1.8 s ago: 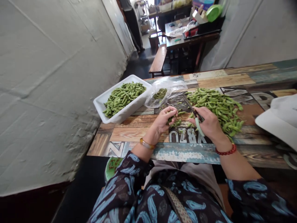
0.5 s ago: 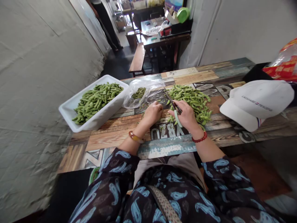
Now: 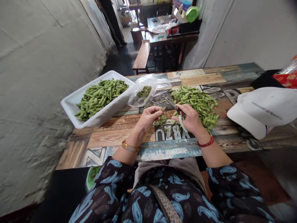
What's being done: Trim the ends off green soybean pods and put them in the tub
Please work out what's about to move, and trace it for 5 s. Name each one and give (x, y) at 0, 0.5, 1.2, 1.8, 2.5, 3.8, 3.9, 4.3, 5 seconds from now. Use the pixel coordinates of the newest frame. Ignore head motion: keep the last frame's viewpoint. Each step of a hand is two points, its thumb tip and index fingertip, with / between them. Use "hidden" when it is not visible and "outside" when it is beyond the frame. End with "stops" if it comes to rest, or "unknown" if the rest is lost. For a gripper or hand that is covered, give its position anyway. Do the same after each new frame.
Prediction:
scissors with pale green handles: (179, 113) (176, 113) (173, 117) (174, 117) (174, 114) (175, 116) (175, 116) (174, 116) (179, 113)
left hand: (165, 112)/(164, 111) (164, 110)/(164, 110) (169, 115)/(169, 117) (165, 114)/(165, 117) (162, 111)/(158, 110) (164, 112)/(160, 112) (164, 113)/(160, 112) (160, 109)/(158, 108) (167, 122)/(166, 120)
right hand: (174, 117)/(175, 106) (172, 120)/(172, 108) (169, 125)/(167, 111) (171, 123)/(169, 112) (169, 123)/(170, 109) (170, 125)/(169, 111) (170, 125)/(169, 112) (170, 122)/(169, 111) (173, 117)/(174, 106)

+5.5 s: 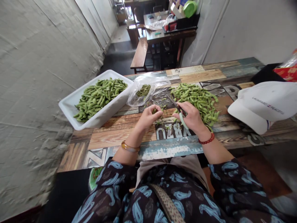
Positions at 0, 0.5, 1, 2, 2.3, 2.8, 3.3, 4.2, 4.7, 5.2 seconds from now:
scissors with pale green handles: (179, 110) (176, 111) (173, 113) (173, 116) (173, 115) (174, 112) (174, 113) (193, 102) (229, 107) (192, 95)
handful of green soybean pods: (155, 111) (156, 112) (159, 115) (160, 114) (158, 113) (155, 114) (158, 116) (154, 110) (152, 111) (149, 113)
loose pile of green soybean pods: (196, 100) (196, 100) (196, 100) (196, 100) (196, 100) (196, 100) (196, 100) (196, 100) (196, 100) (177, 101)
left hand: (164, 113)/(161, 114) (165, 111)/(161, 111) (165, 111)/(165, 111) (168, 114)/(168, 115) (166, 113)/(163, 116) (162, 109)/(160, 108) (167, 111)/(165, 113) (156, 106)/(155, 106) (154, 105)/(154, 107) (152, 105)/(153, 106)
right hand: (173, 115)/(174, 104) (171, 118)/(172, 107) (170, 121)/(169, 109) (170, 123)/(167, 110) (170, 121)/(168, 111) (169, 121)/(169, 107) (169, 121)/(169, 108) (186, 105)/(189, 94) (218, 109)/(221, 101) (186, 93)/(189, 89)

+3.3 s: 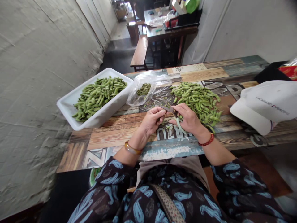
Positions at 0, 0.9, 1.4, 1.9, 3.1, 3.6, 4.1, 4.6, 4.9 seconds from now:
scissors with pale green handles: (175, 113) (194, 101) (232, 108) (194, 94) (193, 99) (179, 97) (179, 103) (178, 104) (177, 107)
handful of green soybean pods: (159, 116) (155, 110) (152, 111) (149, 112) (155, 112) (155, 112) (153, 111) stops
loose pile of green soybean pods: (197, 100) (197, 100) (197, 100) (178, 101) (185, 93) stops
left hand: (167, 112)/(165, 113) (156, 105)/(155, 106) (155, 105)/(154, 107) (152, 105)/(153, 106) (158, 111)/(160, 111) (165, 114)/(166, 112) (164, 117)/(164, 114) (160, 106)/(158, 109) (160, 105)/(156, 108)
right hand: (170, 121)/(169, 108) (187, 104)/(191, 94) (221, 109)/(224, 101) (188, 93)/(191, 88) (183, 104)/(184, 96) (171, 99)/(170, 91) (172, 103)/(171, 94) (171, 105)/(170, 96) (169, 108)/(169, 98)

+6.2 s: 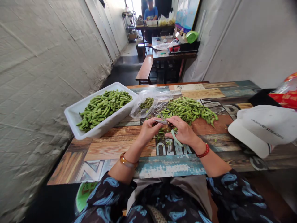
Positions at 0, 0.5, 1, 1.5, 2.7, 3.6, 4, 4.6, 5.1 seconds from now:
scissors with pale green handles: (169, 126) (170, 127) (171, 128) (176, 124) (173, 125) (172, 124) (176, 122) stops
handful of green soybean pods: (156, 125) (157, 126) (156, 125) (152, 125) (154, 123) (154, 122) (150, 122) (159, 130) (159, 129)
left hand: (164, 124)/(165, 123) (164, 124)/(165, 124) (165, 125)/(164, 125) (158, 118)/(155, 119) (162, 121)/(157, 121) (161, 120)/(157, 121) (155, 118)/(151, 117) (162, 131)/(162, 132) (161, 131)/(162, 132)
right hand: (166, 135)/(165, 121) (167, 134)/(165, 123) (169, 135)/(166, 126) (170, 129)/(170, 119) (167, 134)/(166, 121) (167, 134)/(167, 121) (169, 127)/(170, 118) (171, 125)/(172, 115) (171, 125)/(172, 115)

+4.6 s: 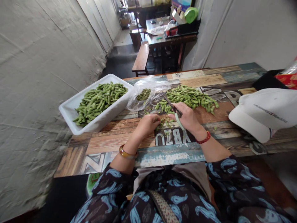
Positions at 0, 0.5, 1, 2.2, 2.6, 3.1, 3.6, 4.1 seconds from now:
scissors with pale green handles: (174, 110) (174, 110) (173, 111) (168, 118) (170, 113) (168, 116) (169, 115) (174, 111)
handful of green soybean pods: (156, 121) (156, 120) (155, 116) (154, 118) (149, 114) (151, 117) (151, 117) (145, 118)
left hand: (160, 122)/(160, 123) (159, 123)/(160, 123) (159, 112)/(158, 115) (163, 117)/(164, 117) (154, 110)/(154, 109) (157, 112)/(157, 111) (158, 111)/(155, 113) (150, 108)/(149, 110)
right hand: (168, 115)/(169, 105) (168, 116)/(169, 106) (166, 120)/(167, 107) (165, 125)/(163, 116) (165, 123)/(165, 110) (163, 126)/(162, 112) (165, 123)/(163, 112) (168, 117)/(169, 107)

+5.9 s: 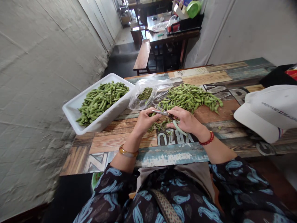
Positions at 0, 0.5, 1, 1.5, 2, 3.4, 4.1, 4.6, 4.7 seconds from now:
scissors with pale green handles: (169, 116) (171, 117) (175, 112) (171, 114) (171, 114) (177, 110) (176, 110) (173, 113) (173, 113)
handful of green soybean pods: (154, 115) (153, 115) (153, 117) (154, 118) (155, 116) (148, 116) (155, 114) (152, 113) (152, 113)
left hand: (163, 115)/(162, 115) (163, 116)/(162, 115) (159, 111)/(155, 113) (160, 112)/(159, 109) (165, 114)/(165, 113) (156, 110)/(153, 108) (164, 115)/(160, 116) (161, 112)/(159, 110) (160, 112)/(159, 110)
right hand: (167, 126)/(164, 114) (168, 125)/(166, 116) (169, 119)/(169, 109) (167, 123)/(165, 110) (167, 123)/(165, 110) (171, 116)/(172, 106) (171, 116)/(171, 106) (168, 122)/(167, 109) (168, 122)/(167, 110)

